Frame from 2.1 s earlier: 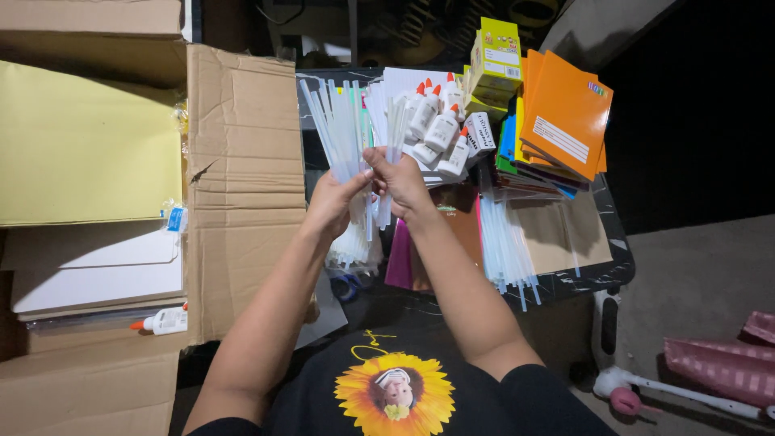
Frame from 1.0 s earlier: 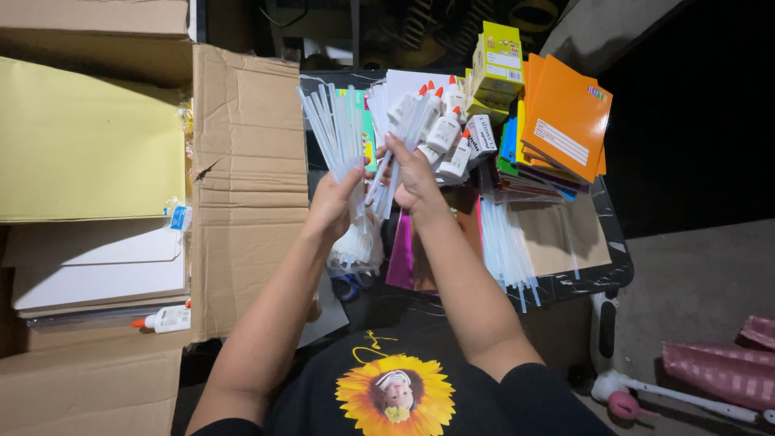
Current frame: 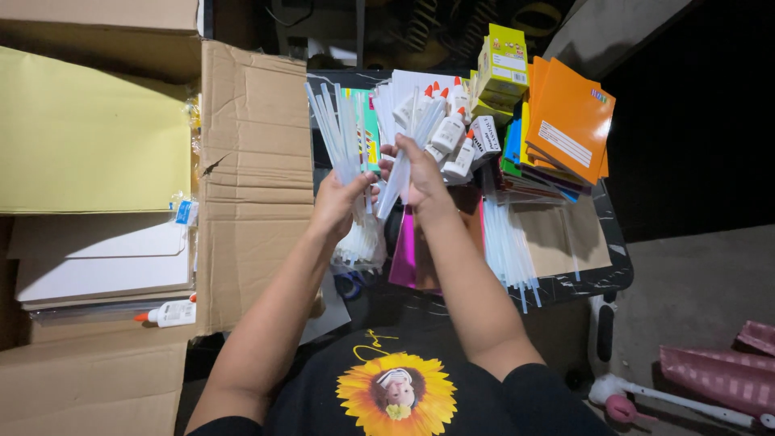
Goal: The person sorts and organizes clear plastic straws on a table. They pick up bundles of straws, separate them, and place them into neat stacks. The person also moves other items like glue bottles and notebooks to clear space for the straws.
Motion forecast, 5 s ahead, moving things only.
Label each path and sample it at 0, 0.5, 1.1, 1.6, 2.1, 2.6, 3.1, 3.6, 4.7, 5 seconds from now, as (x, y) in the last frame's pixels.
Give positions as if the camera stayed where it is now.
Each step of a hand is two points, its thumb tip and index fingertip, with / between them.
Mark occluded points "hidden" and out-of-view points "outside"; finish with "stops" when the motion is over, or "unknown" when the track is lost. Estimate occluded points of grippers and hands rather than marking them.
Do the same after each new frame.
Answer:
bundle of clear plastic sticks: (381, 157) (380, 153) (391, 149) (406, 156) (407, 150) (407, 148) (415, 148) (396, 145) (413, 146) (417, 147)
left hand: (370, 174)/(369, 165) (372, 179)/(368, 168) (369, 172)/(379, 171) (374, 176)/(379, 168) (372, 174)/(377, 164) (372, 173)/(373, 163) (377, 173)/(376, 171) (377, 167)/(378, 162) (370, 147)/(372, 140) (371, 144)/(375, 139)
right hand: (398, 137)/(392, 148) (382, 139)/(380, 141) (384, 142)/(381, 158) (402, 138)/(395, 147) (399, 134)/(393, 142) (400, 130)/(393, 135) (408, 131)/(406, 138) (381, 146)/(380, 150) (402, 127)/(398, 133) (405, 130)/(406, 131)

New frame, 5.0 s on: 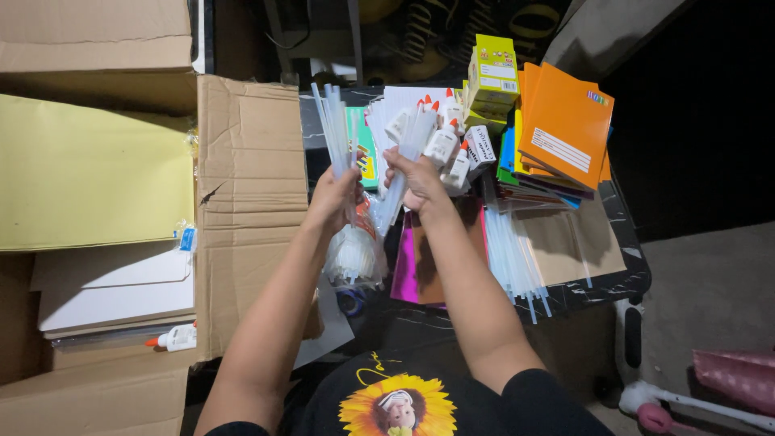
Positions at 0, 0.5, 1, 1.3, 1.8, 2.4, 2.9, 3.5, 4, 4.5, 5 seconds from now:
bundle of clear plastic sticks: (402, 167) (397, 162) (392, 159) (405, 162) (400, 153) (399, 158) (411, 164) (408, 157) (396, 158) (408, 156) (413, 151)
left hand: (356, 167)/(361, 162) (361, 170)/(370, 163) (371, 170)/(376, 165) (362, 166)/(371, 162) (377, 175)/(386, 175) (372, 170)/(379, 167) (364, 167)/(375, 169) (361, 163)/(372, 168) (378, 176)/(384, 189) (383, 181)/(390, 193) (376, 171)/(392, 185)
right hand: (388, 152)/(391, 153) (382, 147)/(384, 156) (373, 149)/(374, 150) (403, 139)/(399, 141) (388, 148)/(385, 139) (382, 147)/(381, 143) (407, 139)/(407, 137) (395, 138)/(394, 134) (377, 151)/(375, 145) (398, 139)/(396, 128) (404, 131)/(402, 126)

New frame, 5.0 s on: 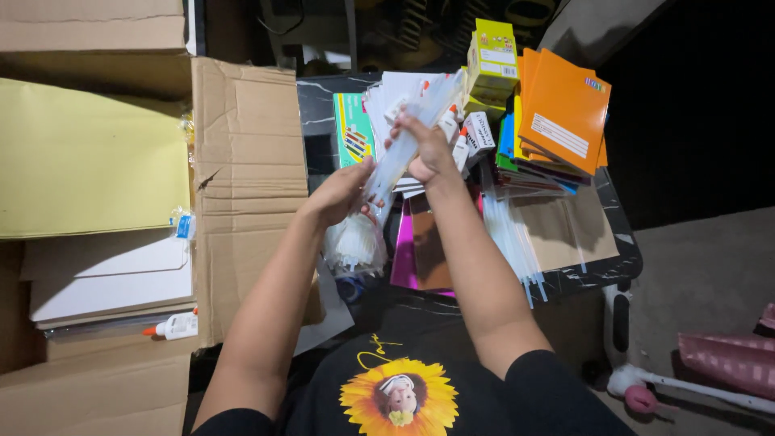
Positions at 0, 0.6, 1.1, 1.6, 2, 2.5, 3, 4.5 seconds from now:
bundle of clear plastic sticks: (408, 139) (412, 127) (399, 144) (415, 153) (477, 208) (508, 224) (496, 225) (512, 231)
clear plastic bag with red label: (355, 242) (355, 242) (335, 221) (330, 209) (311, 214) (301, 207) (297, 210) (334, 237)
single clear plastic stick: (576, 237) (576, 237) (576, 237) (576, 237) (576, 237) (576, 237) (576, 237) (566, 216)
left hand: (370, 160)/(386, 175) (358, 140)/(380, 156) (342, 249)/(337, 253) (335, 211)/(338, 197) (316, 210)/(315, 188) (309, 208)/(293, 182) (316, 230)/(304, 226) (436, 214)/(430, 203)
right hand: (399, 119)/(397, 114) (390, 123)/(396, 116) (378, 140)/(382, 135) (401, 148)/(402, 144) (473, 215)/(480, 201) (505, 231)/(522, 224) (496, 221)/(523, 206) (573, 218)/(590, 211)

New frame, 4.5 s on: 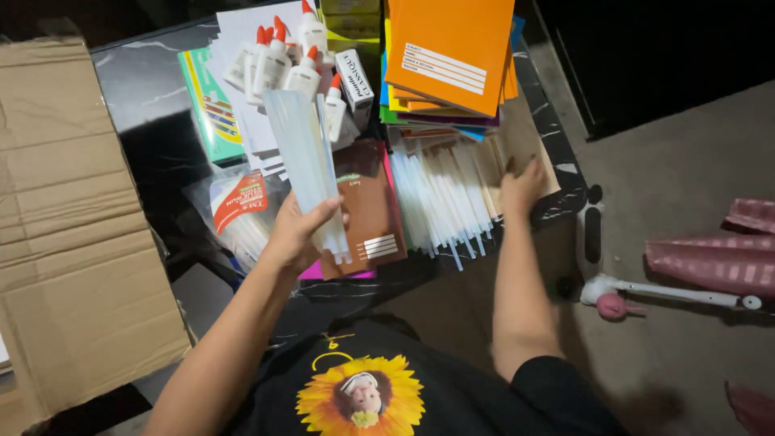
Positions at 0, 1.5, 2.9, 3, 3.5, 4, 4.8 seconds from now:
bundle of clear plastic sticks: (308, 172) (370, 187) (114, 187) (119, 187) (114, 177) (142, 190) (42, 151)
single clear plastic stick: (505, 163) (391, 172) (171, 156) (196, 158) hidden hidden hidden
left hand: (335, 204)/(330, 190) (392, 215)/(387, 194) (145, 205)/(137, 182) (146, 204)/(139, 181) (150, 206)/(140, 185) (172, 183)/(177, 179) (89, 144)/(99, 139)
right hand: (510, 166)/(527, 154) (398, 184)/(387, 183) (159, 168)/(157, 168) (158, 178)/(164, 180) (143, 175)/(154, 180) (212, 129)/(219, 145) (177, 187)/(197, 194)

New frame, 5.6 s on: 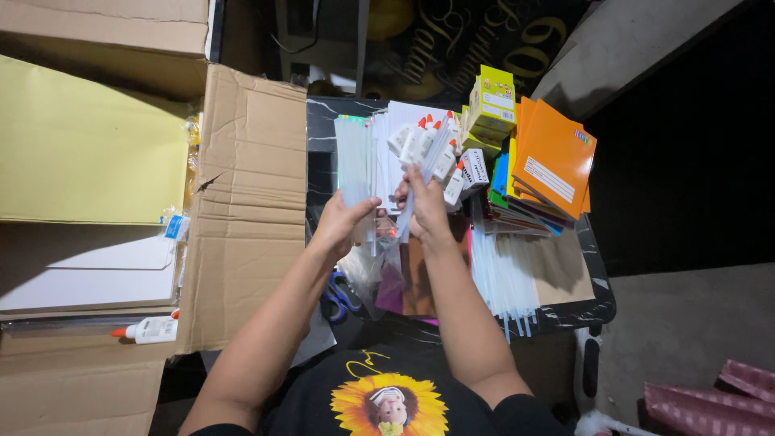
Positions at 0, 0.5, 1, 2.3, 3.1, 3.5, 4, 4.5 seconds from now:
bundle of clear plastic sticks: (361, 184) (377, 185) stops
left hand: (377, 201)/(374, 190) (383, 207)/(384, 194) (386, 208)/(388, 201) (378, 204)/(379, 198) (382, 205)/(385, 196) (386, 208)/(392, 197) (384, 207)/(382, 198) (375, 199)/(375, 188)
right hand: (411, 167)/(406, 178) (387, 183)/(390, 187) (392, 179)/(392, 186) (411, 168)/(404, 174) (398, 172)/(398, 176) stops

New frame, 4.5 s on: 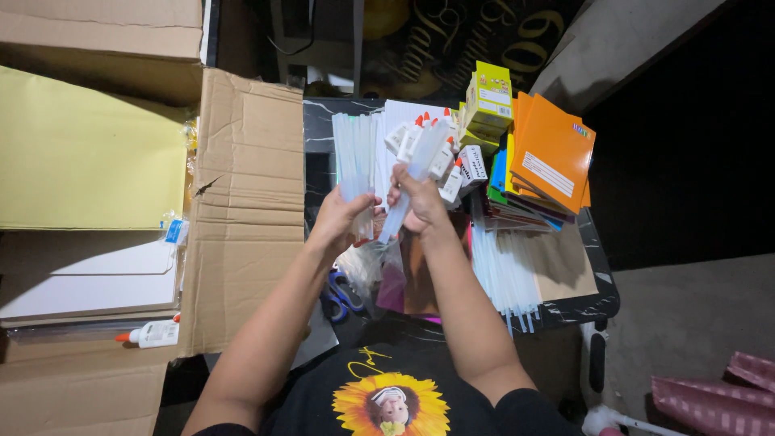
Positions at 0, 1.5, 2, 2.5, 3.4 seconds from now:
bundle of clear plastic sticks: (378, 182) (375, 177) (372, 181) (374, 179) (385, 168)
left hand: (373, 196)/(372, 186) (371, 191)/(370, 187) (368, 193)/(366, 190) (361, 179)/(359, 176) (385, 192)/(385, 184)
right hand: (398, 166)/(398, 171) (396, 166)/(396, 168) (408, 160)/(406, 163) (439, 147)/(437, 148) (388, 176)/(386, 176)

